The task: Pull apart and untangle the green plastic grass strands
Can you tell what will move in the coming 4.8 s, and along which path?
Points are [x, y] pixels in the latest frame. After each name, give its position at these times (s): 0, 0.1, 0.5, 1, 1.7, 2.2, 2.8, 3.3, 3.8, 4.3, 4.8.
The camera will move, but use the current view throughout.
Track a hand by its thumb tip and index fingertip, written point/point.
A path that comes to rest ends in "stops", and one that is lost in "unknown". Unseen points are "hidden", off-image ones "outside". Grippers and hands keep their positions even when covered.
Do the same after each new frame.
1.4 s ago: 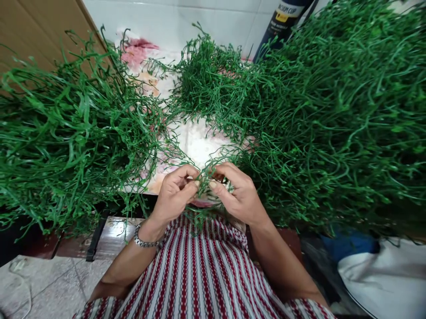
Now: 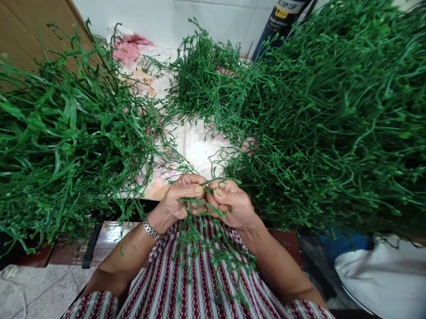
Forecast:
green plastic grass sprig: [203, 213] [201, 210] [192, 212] [213, 199] [216, 201] [221, 203] [227, 193] [227, 188] [245, 192] [240, 192] [232, 188]
large heap of green plastic grass: [346, 124] [346, 124] [346, 124] [346, 124] [359, 125] [362, 116] stops
left hand: [203, 187]/[192, 192] [202, 187]/[193, 192] [196, 184]/[190, 194] [205, 177]/[197, 184] [214, 180]/[207, 188] [215, 183]/[213, 189] [224, 177]/[218, 185] [222, 175]/[216, 183] [247, 179]/[235, 188] [245, 184]/[237, 189] [237, 176]/[230, 179]
right hand: [214, 191]/[217, 205] [216, 187]/[216, 203] [227, 179]/[228, 194] [253, 161]/[254, 158] [278, 244]/[274, 241] [249, 229]/[249, 222] [252, 195]/[244, 185] [254, 196]/[244, 183] [275, 229]/[267, 223] [285, 212]/[279, 205] [250, 195]/[247, 191]

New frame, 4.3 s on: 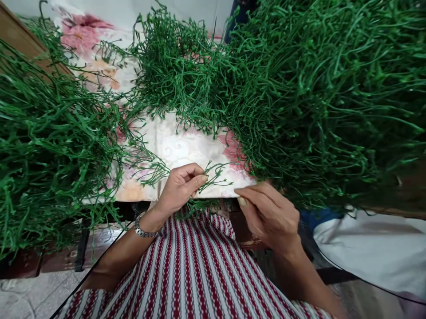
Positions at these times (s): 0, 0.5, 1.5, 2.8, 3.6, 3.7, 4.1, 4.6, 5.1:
green plastic grass sprig: [205, 184] [198, 181] [192, 173] [190, 163] [189, 170] [188, 174] [184, 173] [180, 176] [192, 168]
left hand: [209, 176]/[203, 181] [201, 168]/[196, 172] [191, 153]/[187, 156] [195, 131]/[187, 139] [193, 135]/[184, 140] [191, 134]/[181, 139] [192, 133]/[182, 140] [179, 131]/[173, 137] [164, 126]/[164, 115]
right hand: [245, 199]/[238, 193] [215, 186]/[214, 182] [199, 169]/[199, 176] [217, 146]/[213, 154] [191, 162]/[196, 172] [191, 173]/[194, 184] [225, 148]/[222, 144] [201, 169]/[197, 157] [208, 178]/[206, 168]

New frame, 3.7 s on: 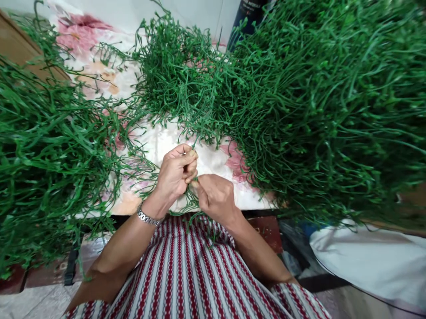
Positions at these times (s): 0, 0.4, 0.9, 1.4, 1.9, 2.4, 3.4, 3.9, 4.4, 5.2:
green plastic grass sprig: [192, 191] [188, 194] [185, 197] [196, 183] [206, 185] [203, 187] [201, 206] [201, 251] [198, 232] [194, 204]
tuft of short green grass pieces: hidden hidden hidden hidden hidden hidden hidden hidden [247, 218] [199, 205]
left hand: [195, 148]/[185, 153] [198, 151]/[186, 156] [184, 148]/[177, 155] [168, 143]/[167, 130] [194, 182]/[201, 183] [195, 187]/[199, 190] [191, 209]/[186, 223] [179, 246]/[173, 260] unknown
right hand: [194, 190]/[197, 199] [228, 161]/[225, 156] [206, 187]/[202, 174] [213, 195]/[210, 184] [208, 196]/[214, 171] [204, 194]/[203, 184] [213, 206]/[212, 213] [214, 243]/[225, 252] [236, 216]/[234, 227] [195, 210]/[204, 215]

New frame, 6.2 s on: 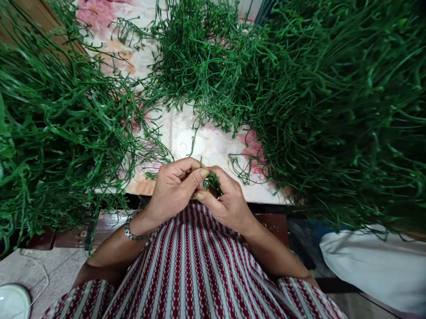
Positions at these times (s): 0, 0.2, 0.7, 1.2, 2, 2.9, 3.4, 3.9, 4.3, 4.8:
green plastic grass sprig: [206, 180] [206, 181] [176, 162] [198, 172] [208, 179] [207, 239] [211, 250] [185, 240] [192, 167] [196, 170]
tuft of short green grass pieces: [214, 183] [212, 185] [221, 224] [200, 183] [222, 184] [216, 238] [221, 250] [221, 205] [222, 176] [212, 181]
left hand: [207, 170]/[203, 181] [206, 173]/[203, 181] [193, 156]/[191, 166] [203, 154]/[203, 161] [203, 185]/[205, 185] [192, 234]/[176, 229] [196, 246]/[175, 241] [182, 226]/[177, 245] [201, 170]/[192, 177] [205, 165]/[206, 162]
right hand: [197, 190]/[200, 176] [199, 188]/[207, 192] [213, 214]/[220, 222] [191, 185]/[192, 178] [209, 187]/[209, 184] [217, 230]/[228, 233] [228, 239]/[237, 243] unknown

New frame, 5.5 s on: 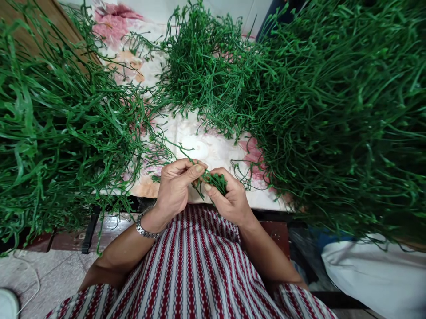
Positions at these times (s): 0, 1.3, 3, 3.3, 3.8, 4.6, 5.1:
green plastic grass sprig: [201, 175] [186, 160] hidden hidden hidden hidden hidden
tuft of short green grass pieces: [217, 183] [241, 170] hidden hidden [241, 180] [241, 180] hidden
small tangle of green grass strands: hidden [149, 150] [149, 150] [149, 150] [149, 150] [147, 155] [181, 163]
left hand: [206, 166]/[201, 173] [194, 148]/[194, 158] [193, 176]/[199, 181] [201, 177]/[196, 188] [176, 168]/[182, 167] [175, 176]/[181, 164] [202, 196]/[215, 187]
right hand: [205, 185]/[208, 182] [237, 177]/[251, 157] unknown

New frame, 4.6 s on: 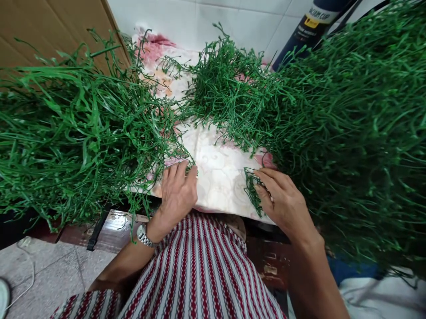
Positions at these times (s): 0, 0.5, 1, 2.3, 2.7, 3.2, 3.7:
small tangle of green grass strands: [183, 159] [216, 169] [247, 191] [262, 201] [258, 200] [253, 199] [253, 207]
left hand: [195, 182]/[202, 171] [222, 203]/[234, 196] [222, 192]/[246, 183] [223, 187]/[236, 187] [223, 186]/[233, 184] [227, 196]/[238, 196] [229, 202]/[227, 211]
right hand: [256, 187]/[252, 173] [230, 187]/[227, 171] [241, 192]/[243, 172] [253, 200]/[252, 185] [238, 222]/[242, 189] [229, 207]/[229, 195] [235, 207]/[228, 191]

